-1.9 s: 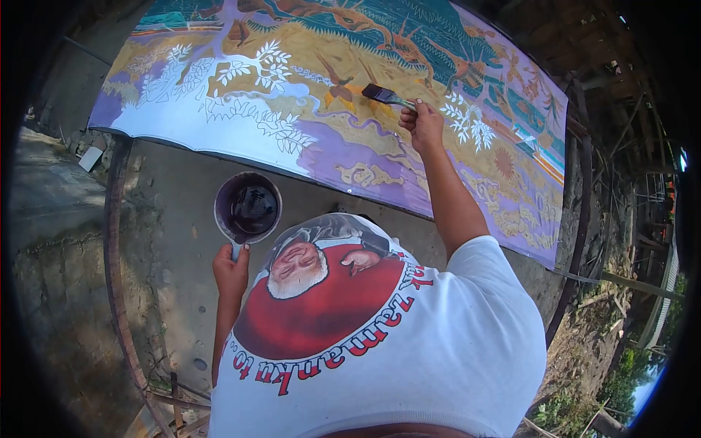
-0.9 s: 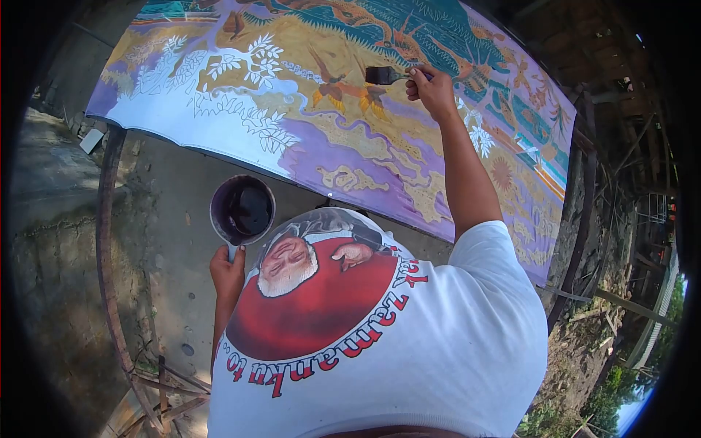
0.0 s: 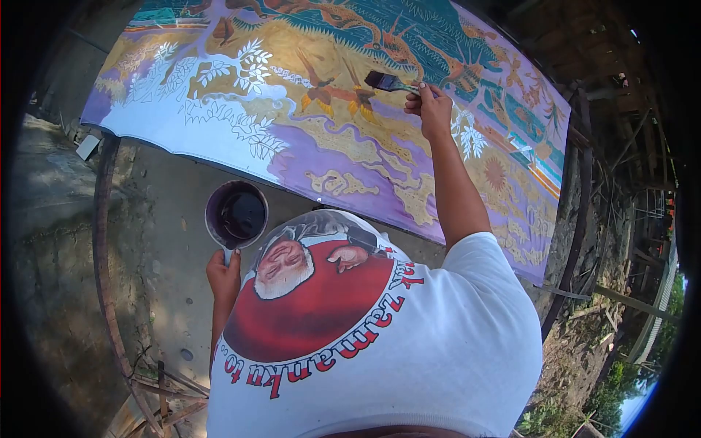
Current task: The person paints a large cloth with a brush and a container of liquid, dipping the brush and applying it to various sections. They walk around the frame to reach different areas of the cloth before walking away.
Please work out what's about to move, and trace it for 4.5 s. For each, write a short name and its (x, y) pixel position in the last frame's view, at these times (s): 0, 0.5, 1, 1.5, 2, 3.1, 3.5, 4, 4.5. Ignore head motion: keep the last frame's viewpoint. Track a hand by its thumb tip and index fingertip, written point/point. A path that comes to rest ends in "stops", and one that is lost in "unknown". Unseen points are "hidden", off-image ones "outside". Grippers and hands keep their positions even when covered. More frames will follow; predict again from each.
flat paintbrush: (394, 83) (363, 99) (417, 95) (402, 104) (417, 93) (412, 98) (447, 91) (446, 94) (453, 84)
right hand: (423, 81)/(414, 81) (386, 95)/(377, 97) (443, 97)/(434, 97) (425, 102)/(417, 103) (438, 95)/(430, 96) (437, 99)/(428, 100) (463, 94)/(456, 94) (462, 92)/(457, 96) (469, 92)/(461, 90)

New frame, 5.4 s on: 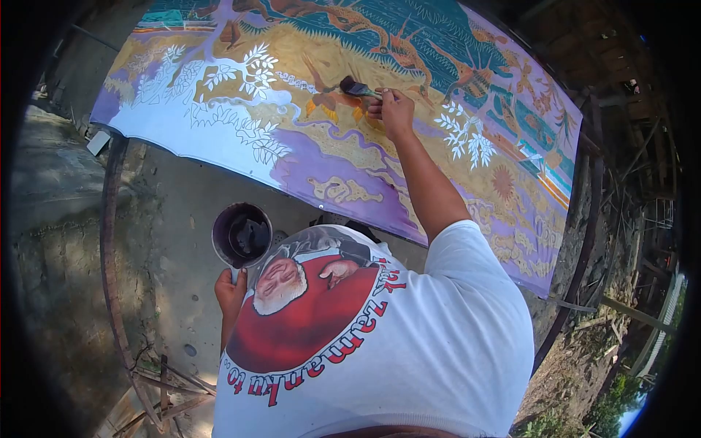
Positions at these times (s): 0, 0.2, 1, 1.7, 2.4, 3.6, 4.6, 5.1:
flat paintbrush: (365, 90) (374, 86) (206, 231) (332, 106) (301, 79) (292, 89) (322, 105) (318, 104)
plastic dye cup with handle: (242, 234) (239, 236) (203, 224) (179, 221) (172, 208) (173, 189) (164, 183) (163, 185)
left hand: (242, 266)/(237, 281) (240, 267)/(234, 282) (202, 256)/(192, 270) (175, 252)/(172, 262) (172, 236)/(170, 248) (165, 215)/(158, 226) (156, 208)/(149, 219) (155, 210)/(146, 219)
right hand: (385, 87)/(376, 87) (395, 82)/(385, 83) (215, 240)/(214, 233) (363, 113)/(353, 110) (323, 74)/(316, 77) (308, 83)/(308, 90) (340, 107)/(336, 108) (335, 101)/(330, 105)

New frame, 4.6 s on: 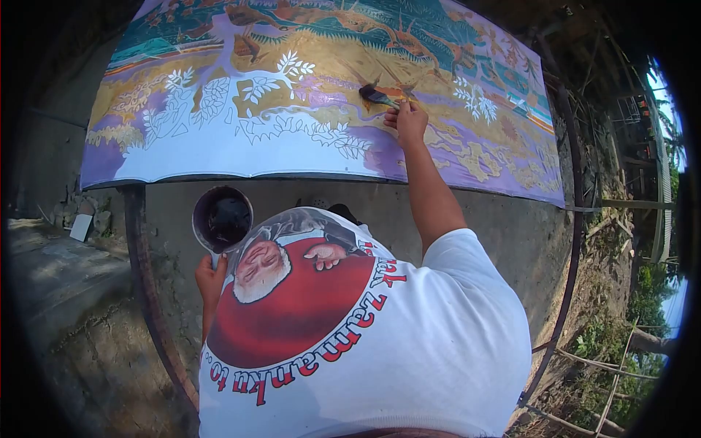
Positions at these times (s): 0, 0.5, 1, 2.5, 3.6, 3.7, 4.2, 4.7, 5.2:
flat paintbrush: (383, 99) (392, 97) (404, 109) (434, 92) (444, 114) (436, 110) (438, 112) (360, 98) (386, 132)
right hand: (403, 97)/(396, 99) (410, 92)/(402, 96) (417, 88)/(417, 93) (450, 90)/(445, 91) (449, 89)/(454, 94) (433, 83)/(439, 87) (448, 90)/(451, 97) (365, 93)/(366, 91) (413, 134)/(406, 133)

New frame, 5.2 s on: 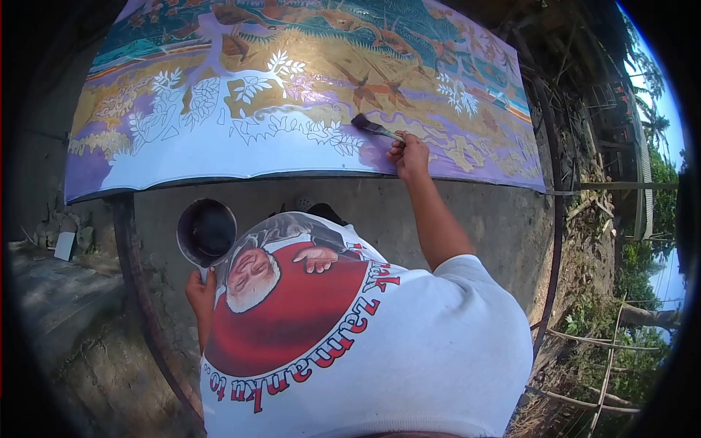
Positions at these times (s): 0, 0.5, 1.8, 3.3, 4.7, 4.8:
flat paintbrush: (378, 129) (210, 241) (316, 70) (250, 76) (203, 204) (200, 192)
plastic dye cup with handle: (207, 232) (200, 227) (185, 242) (197, 244) (190, 216) (187, 213)
left hand: (210, 265)/(208, 280) (199, 265)/(192, 280) (198, 273)/(202, 288) (209, 271)/(211, 290) (198, 254)/(195, 272) (195, 252)/(193, 270)
right hand: (405, 130)/(397, 130) (222, 237)/(214, 229) (332, 66)/(328, 69) (271, 63)/(265, 68) (210, 201)/(205, 197) (209, 167)/(209, 176)

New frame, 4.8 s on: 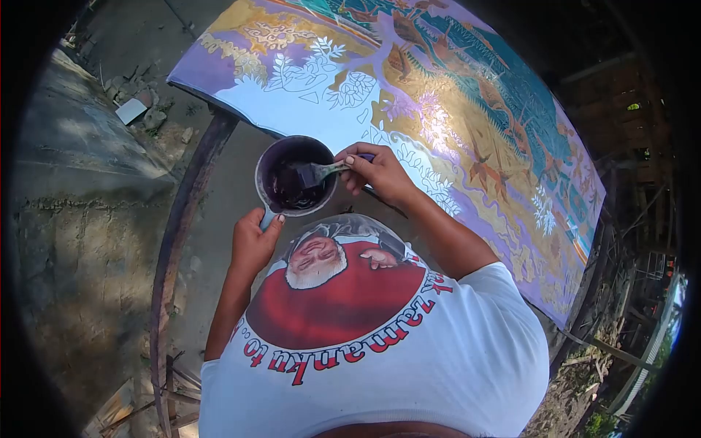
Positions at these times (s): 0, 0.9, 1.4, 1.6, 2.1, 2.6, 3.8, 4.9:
flat paintbrush: (324, 170) (390, 84) (395, 112) (384, 96) (308, 172) (343, 94) (319, 119) (330, 72)
plastic dye cup with handle: (296, 176) (269, 194) (268, 200) (269, 198) (283, 185) (269, 185) (275, 183) (260, 192)
left hand: (280, 214)/(267, 227) (264, 229)/(261, 247) (265, 234)/(261, 249) (265, 231)/(261, 247) (275, 220)/(266, 237) (264, 221)/(257, 238) (269, 217)/(261, 234) (259, 225)/(257, 241)
right hand: (347, 156)/(339, 161) (410, 84)/(403, 85) (422, 99)/(414, 102) (410, 93)/(402, 94) (314, 162)/(311, 157) (371, 84)/(364, 86) (341, 99)/(336, 106) (351, 61)/(346, 65)

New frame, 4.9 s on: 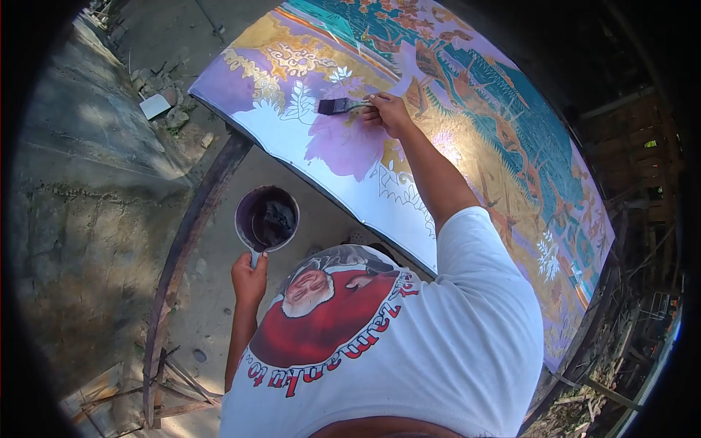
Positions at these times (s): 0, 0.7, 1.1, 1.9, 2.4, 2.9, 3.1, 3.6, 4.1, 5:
flat paintbrush: (346, 105) (289, 198) (336, 103) (316, 113) (326, 84) (285, 201) (293, 204) (282, 102) (294, 88) (308, 211)
plastic dye cup with handle: (267, 219) (275, 202) (265, 208) (256, 234) (261, 234) (273, 211) (274, 204) (255, 223) (245, 238) (292, 215)
left hand: (263, 251)/(260, 265) (270, 236)/(264, 252) (263, 242)/(258, 257) (258, 266)/(256, 280) (262, 266)/(258, 281) (268, 245)/(261, 259) (270, 239)/(263, 251) (256, 255)/(252, 270) (249, 269)/(247, 285) (279, 248)/(267, 258)
right hand: (368, 96)/(363, 99) (302, 194)/(301, 189) (361, 94)/(355, 97) (339, 91)/(334, 96) (347, 72)/(342, 75) (289, 184)/(292, 185) (299, 188)/(301, 191) (299, 90)/(296, 93) (312, 80)/(309, 82) (318, 200)/(318, 200)

